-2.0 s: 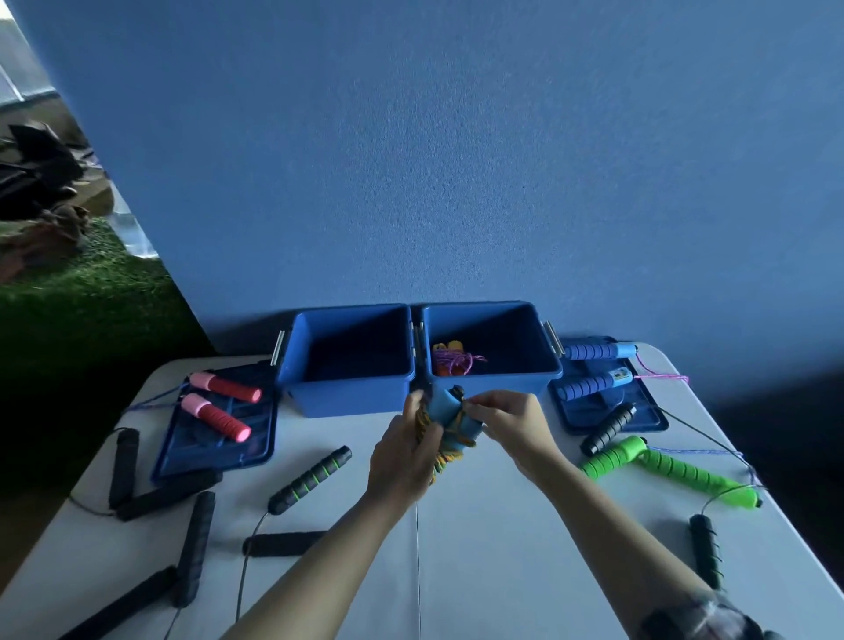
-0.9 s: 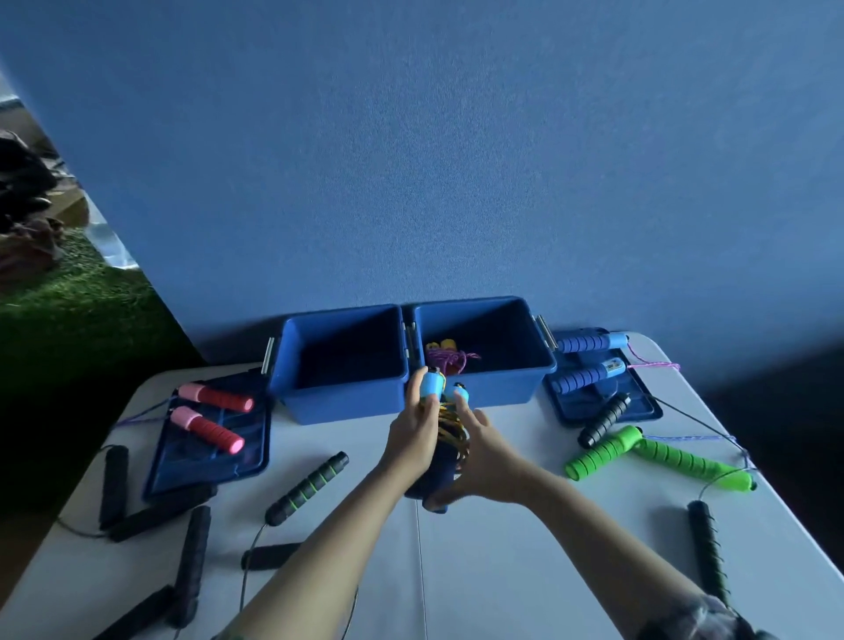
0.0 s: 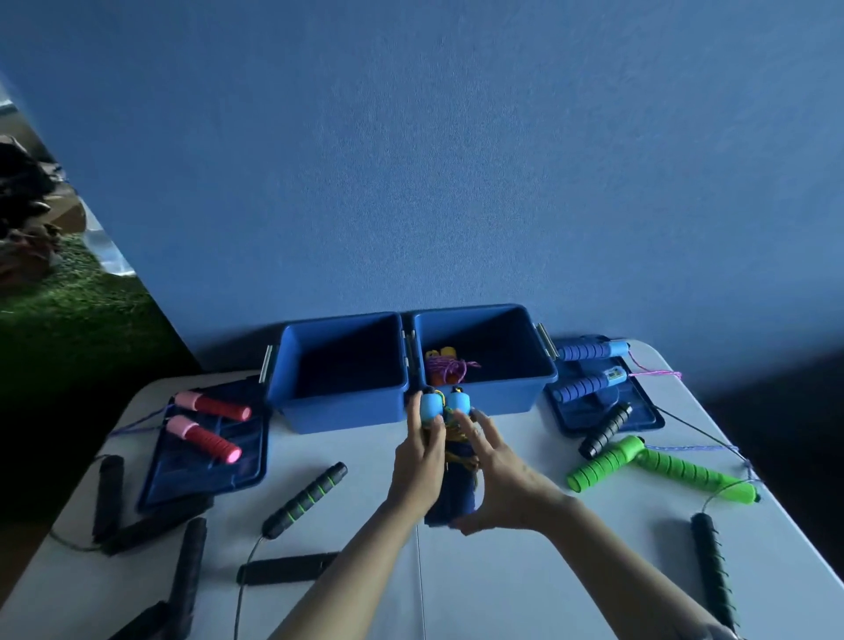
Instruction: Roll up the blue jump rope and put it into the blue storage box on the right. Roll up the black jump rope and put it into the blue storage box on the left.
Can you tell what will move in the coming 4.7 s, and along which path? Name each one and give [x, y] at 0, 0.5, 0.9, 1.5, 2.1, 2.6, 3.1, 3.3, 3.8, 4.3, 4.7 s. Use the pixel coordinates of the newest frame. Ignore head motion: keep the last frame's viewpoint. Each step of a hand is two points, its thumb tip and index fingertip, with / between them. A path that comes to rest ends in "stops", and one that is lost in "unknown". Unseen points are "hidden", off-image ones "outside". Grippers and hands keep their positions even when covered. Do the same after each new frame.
blue jump rope with yellow cord: [452, 453] [478, 386] [495, 339] [475, 363] stops
black jump rope: [171, 600] [171, 600] [171, 600] [171, 600] [171, 600] [171, 600] [171, 600] [171, 600] [171, 600] outside outside
black jump rope with green-striped handles: [293, 533] [293, 533] [293, 533] [293, 533] [293, 533] [293, 533] [293, 533] [302, 535] [301, 538] [293, 551] [272, 580]
left hand: [439, 414]/[423, 388] [442, 361]/[433, 351] [430, 369]/[416, 355] [432, 373]/[417, 357] [444, 397]/[427, 386] [350, 531]/[335, 494] [221, 578]/[212, 536] [189, 599]/[185, 555] [183, 607]/[177, 567] outside/[117, 613] outside
right hand: [453, 528]/[459, 405] [477, 399]/[483, 355] [492, 342]/[503, 315] [468, 379]/[478, 358] [473, 363]/[481, 351] [405, 505]/[404, 479] [306, 569]/[308, 536] [299, 578]/[294, 545] [330, 579]/[316, 548] [316, 594]/[312, 563] [315, 615]/[305, 585]

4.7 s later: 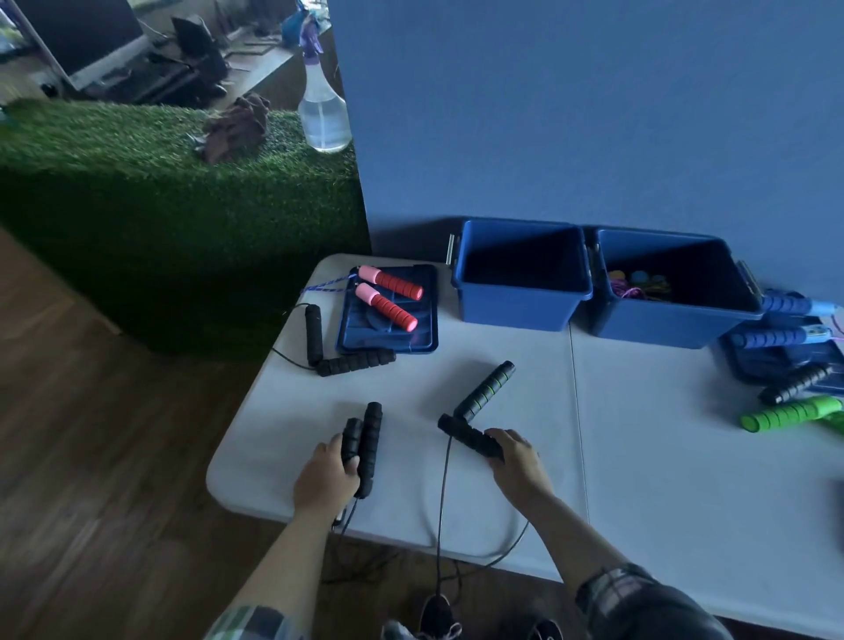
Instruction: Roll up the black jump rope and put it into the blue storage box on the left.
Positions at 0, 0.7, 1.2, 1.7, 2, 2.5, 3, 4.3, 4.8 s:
black jump rope: [359, 451] [366, 457] [368, 458] [375, 454] [410, 470] [399, 459] [425, 408] [504, 353] [514, 355]
left hand: [354, 454]/[344, 437] [375, 461]/[357, 463] [388, 467]/[369, 463] [392, 472]/[376, 462] [411, 465]/[407, 464] [394, 451]/[381, 436] [415, 403]/[403, 379] [508, 382]/[533, 353] [520, 375]/[552, 352]
right hand: [495, 459]/[484, 436] [496, 459]/[486, 435] [493, 458]/[489, 433] [463, 458]/[460, 429] [418, 467]/[430, 440] [412, 480]/[415, 454] [435, 417]/[424, 395] [554, 351]/[546, 336] [567, 346]/[561, 334]

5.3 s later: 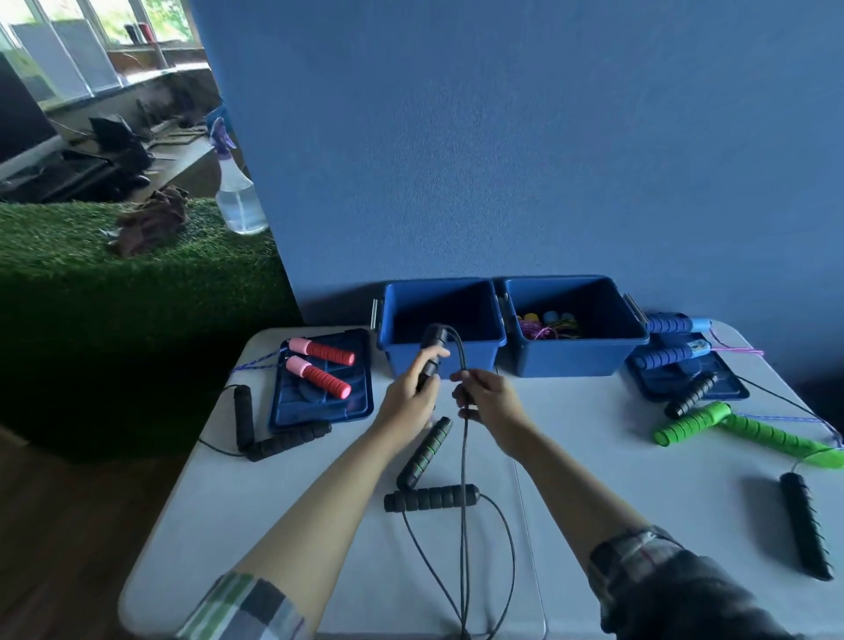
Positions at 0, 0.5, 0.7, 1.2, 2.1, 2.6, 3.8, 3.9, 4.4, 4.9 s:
black jump rope: [430, 360] [415, 365] [399, 352] [416, 359] [480, 418] [407, 344] [471, 389] [456, 363] [429, 386] [486, 440]
left hand: [432, 376]/[451, 355] [412, 355]/[422, 334] [401, 346]/[411, 323] [421, 380]/[441, 362] [483, 436]/[484, 379] [418, 353]/[397, 324] [471, 398]/[459, 356] [460, 376]/[438, 343] [437, 393]/[423, 367] [473, 449]/[479, 415]
right hand: [463, 376]/[449, 384] [435, 422]/[445, 461] [444, 441]/[452, 463] [500, 410]/[506, 424] [501, 417]/[494, 416] [461, 462]/[453, 484] [476, 407]/[465, 423] [469, 404]/[450, 419] [468, 426]/[474, 436] [503, 397]/[496, 408]

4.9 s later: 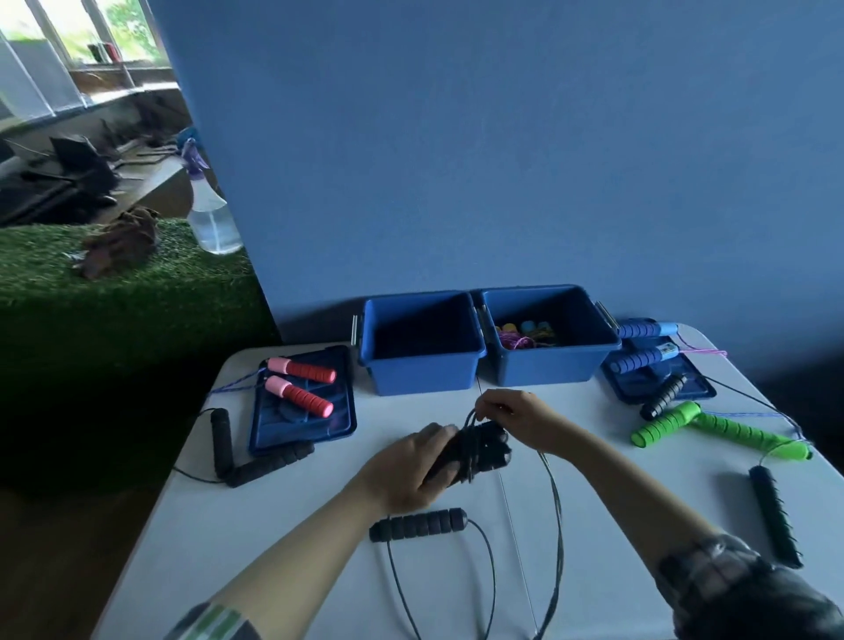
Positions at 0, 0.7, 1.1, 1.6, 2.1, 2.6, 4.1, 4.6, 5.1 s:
black jump rope: [470, 451] [466, 422] [413, 358] [450, 436] [484, 464] [470, 407] [471, 450] [454, 427] [452, 425]
left hand: [457, 462]/[461, 427] [458, 422]/[461, 396] [411, 362]/[398, 350] [444, 441]/[443, 415] [471, 464]/[477, 441] [466, 412]/[465, 395] [480, 479]/[465, 421] [473, 447]/[437, 402] [464, 434]/[435, 395]
right hand: [484, 408]/[478, 419] [481, 424]/[480, 441] [463, 459]/[466, 468] [482, 422]/[476, 426] [493, 429]/[488, 423] [489, 428]/[481, 433] [512, 454]/[505, 460] [473, 497]/[472, 477] [490, 482]/[492, 482]

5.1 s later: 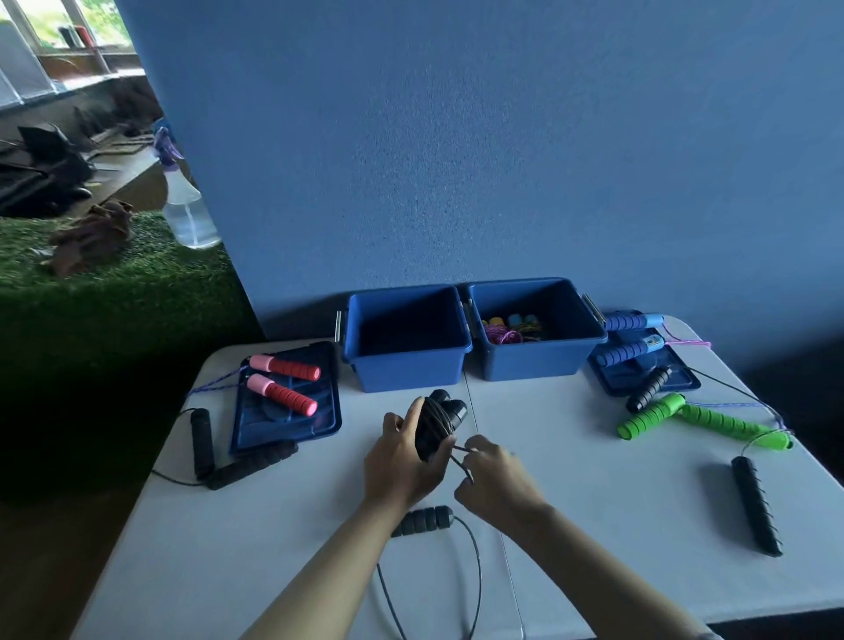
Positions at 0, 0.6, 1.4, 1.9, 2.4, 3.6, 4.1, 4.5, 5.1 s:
black jump rope: [437, 424] [440, 459] [465, 468] [463, 456] [468, 455] [456, 442] [465, 443] [464, 403] [416, 348]
left hand: [449, 433]/[419, 394] [449, 477]/[443, 434] [478, 480]/[469, 438] [474, 477]/[459, 438] [475, 477]/[459, 428] [474, 447]/[432, 449] [471, 429]/[445, 431] [468, 388]/[443, 392] [396, 322]/[382, 342]
right hand: [476, 481]/[477, 480] [472, 452]/[462, 451] [478, 437]/[474, 439] [498, 442]/[489, 435] [499, 432]/[490, 426] [463, 437]/[468, 427] [455, 463]/[468, 408] [456, 419]/[473, 360] [409, 344]/[421, 309]

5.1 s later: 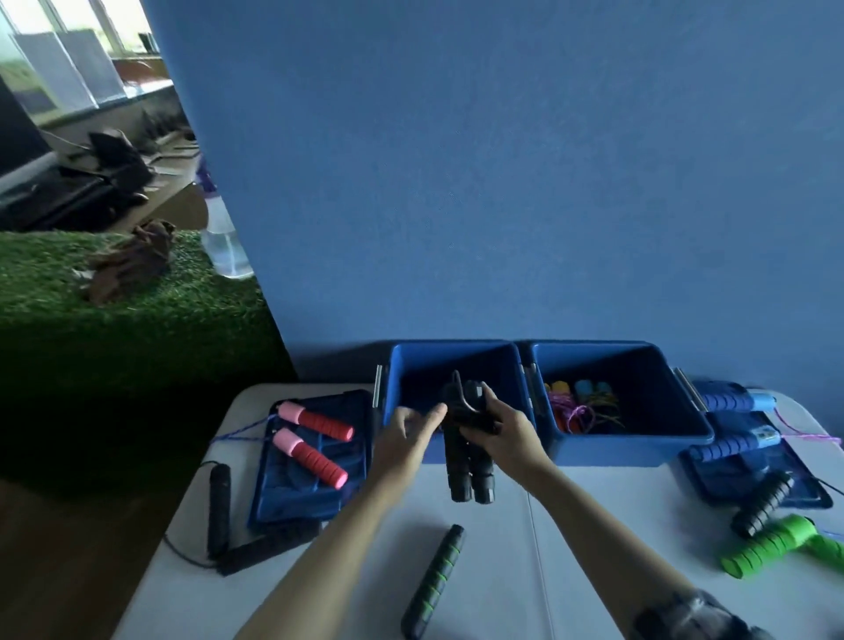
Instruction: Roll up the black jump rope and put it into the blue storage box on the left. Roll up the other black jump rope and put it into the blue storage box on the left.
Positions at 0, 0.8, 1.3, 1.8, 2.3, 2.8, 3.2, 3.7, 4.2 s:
black jump rope: [468, 435] [425, 396] [422, 405] stops
black jump rope with green-striped handles: [434, 583] [434, 583] [434, 583] [434, 583] [434, 583] [442, 612] [429, 594] [452, 578] [450, 580]
left hand: [447, 410]/[427, 428] [405, 411]/[391, 378] [403, 411]/[392, 383] [410, 442]/[399, 417] [423, 532]/[415, 486] [418, 605]/[436, 559] [399, 598]/[408, 558] [437, 613]/[424, 569] [444, 630]/[438, 582]
right hand: [461, 432]/[477, 383] [411, 396]/[427, 383] [413, 409]/[438, 378] [433, 410]/[444, 403] [452, 510]/[459, 476] outside/[447, 638] outside/[471, 636] [487, 615]/[497, 609] [467, 623]/[474, 603]

